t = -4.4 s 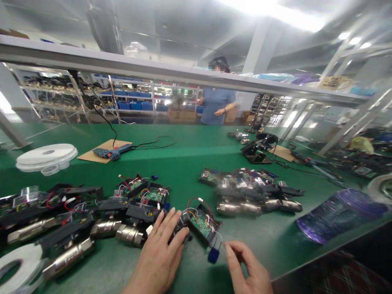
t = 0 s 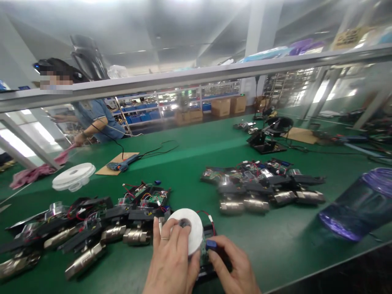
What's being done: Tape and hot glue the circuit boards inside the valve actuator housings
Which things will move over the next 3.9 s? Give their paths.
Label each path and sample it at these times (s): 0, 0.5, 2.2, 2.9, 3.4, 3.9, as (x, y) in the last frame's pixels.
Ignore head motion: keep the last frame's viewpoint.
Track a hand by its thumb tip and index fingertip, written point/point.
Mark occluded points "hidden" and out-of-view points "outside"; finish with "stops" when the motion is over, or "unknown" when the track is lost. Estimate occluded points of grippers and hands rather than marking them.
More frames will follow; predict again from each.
white foam tape roll: (185, 229) (185, 229) (92, 287) stops
valve actuator with open housing: (207, 249) (208, 247) (183, 234) (183, 235) stops
right hand: (212, 251)/(205, 249) (211, 249)/(205, 246) (211, 246)/(200, 243) (204, 251)/(201, 259) (205, 258)/(198, 261) (216, 252)/(213, 257)

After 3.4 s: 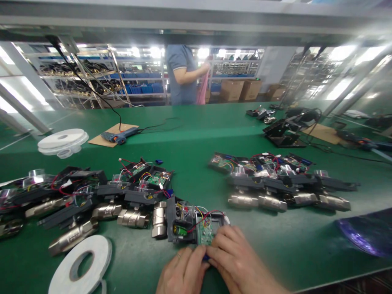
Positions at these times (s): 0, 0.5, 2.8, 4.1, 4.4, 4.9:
valve actuator with open housing: (187, 225) (189, 228) (185, 224) (181, 195) (180, 195) (178, 193)
valve actuator with open housing: (142, 201) (142, 201) (142, 201) (145, 199) (134, 207) (126, 201)
right hand: (213, 256)/(204, 257) (228, 253)/(225, 258) (211, 249)/(206, 250) (190, 200)/(180, 193) (187, 198)/(180, 190) (159, 187)/(159, 184)

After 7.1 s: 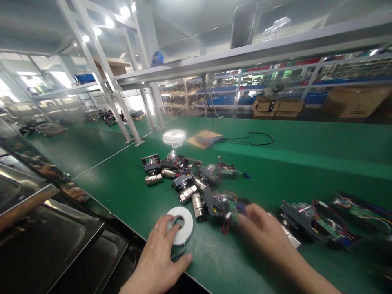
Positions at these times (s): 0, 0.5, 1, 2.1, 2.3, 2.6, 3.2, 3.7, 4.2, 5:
white foam tape roll: (179, 225) (177, 224) (216, 226) (218, 197) (218, 197) (222, 198) (226, 200) (172, 205) (168, 212) (168, 212)
valve actuator with open housing: (218, 207) (216, 208) (221, 206) (243, 219) (244, 220) (245, 221) (245, 216) (228, 211) (225, 209) (222, 207)
left hand: (183, 253)/(181, 227) (172, 242)/(180, 230) (231, 250)/(229, 236) (235, 210)/(233, 201) (236, 210)/(234, 201) (238, 209)/(235, 200) (240, 213)/(239, 204) (179, 206)/(170, 200) (237, 239)/(242, 222) (230, 225)/(235, 211)
right hand: (236, 214)/(243, 223) (235, 213)/(236, 213) (237, 222)/(240, 217) (253, 214)/(249, 212) (253, 213)/(250, 212) (252, 213)/(249, 212) (256, 217)/(253, 222) (255, 210)/(250, 217) (258, 213)/(250, 213) (251, 222)/(241, 222)

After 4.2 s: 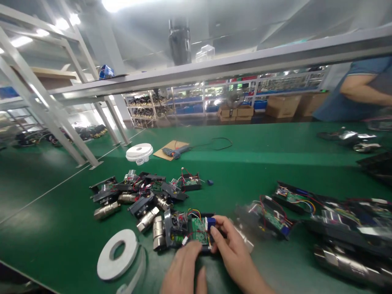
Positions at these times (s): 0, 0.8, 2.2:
left hand: (195, 262)/(198, 240) (190, 245)/(194, 227) (189, 251)/(197, 241)
right hand: (211, 225)/(208, 225) (209, 236)/(200, 238) (208, 243)/(207, 249)

